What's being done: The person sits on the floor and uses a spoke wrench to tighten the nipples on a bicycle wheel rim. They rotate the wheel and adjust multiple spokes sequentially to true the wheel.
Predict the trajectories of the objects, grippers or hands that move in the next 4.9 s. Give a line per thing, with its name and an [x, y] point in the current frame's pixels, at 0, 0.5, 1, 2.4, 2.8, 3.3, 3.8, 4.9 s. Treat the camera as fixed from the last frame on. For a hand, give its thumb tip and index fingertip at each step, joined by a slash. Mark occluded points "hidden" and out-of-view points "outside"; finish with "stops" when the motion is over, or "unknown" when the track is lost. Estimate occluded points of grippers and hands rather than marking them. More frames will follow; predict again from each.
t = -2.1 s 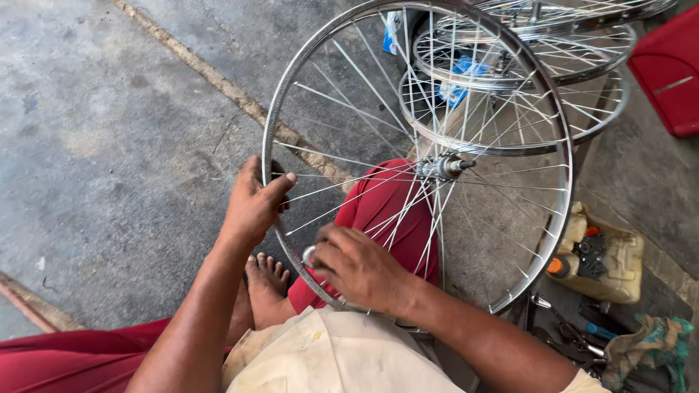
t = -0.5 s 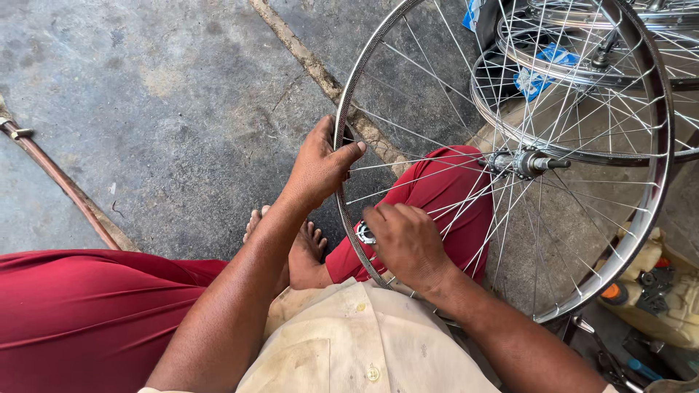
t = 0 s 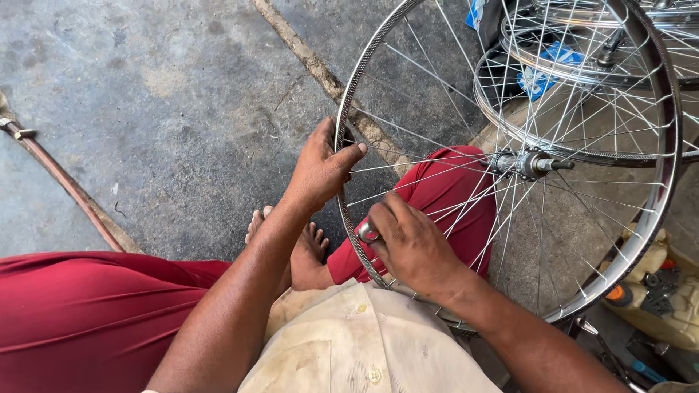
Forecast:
round metal spoke wrench: [368, 231] [372, 233] [368, 232] [369, 202] [343, 220] [348, 226] [352, 222] hidden
left hand: [363, 147]/[348, 140] [365, 148]/[349, 140] [364, 148]/[348, 142] [350, 137]/[346, 159] [353, 149]/[343, 157] [361, 152]/[348, 157] [360, 155]/[348, 158] [321, 113]/[347, 123]
right hand: [374, 243]/[375, 222] [377, 246]/[371, 220] [380, 247]/[375, 236] [379, 215]/[378, 199] [359, 214]/[355, 206] [364, 228]/[363, 214] [369, 235]/[367, 222] [366, 240]/[359, 230]

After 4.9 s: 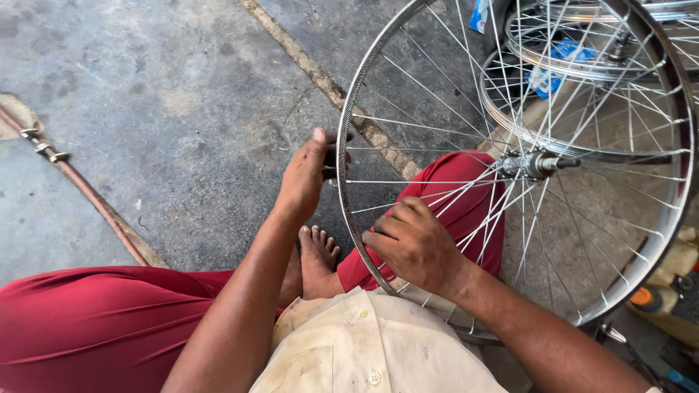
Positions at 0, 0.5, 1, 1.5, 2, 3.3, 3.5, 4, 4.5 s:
round metal spoke wrench: hidden [309, 157] [301, 145] [290, 130] [373, 210] [405, 190] [408, 191] [386, 198] [369, 207]
left hand: [324, 126]/[352, 133] [349, 195]/[352, 163] [324, 168]/[325, 147] [297, 125]/[292, 119] [365, 213]/[360, 211] [372, 138]/[364, 114] stops
right hand: [373, 247]/[366, 238] [371, 253]/[369, 247] [365, 253]/[362, 245] [368, 249]/[368, 245] [374, 222]/[376, 200] [391, 207]/[404, 192] [391, 207]/[407, 191] [390, 209]/[383, 187] [372, 217]/[371, 192]

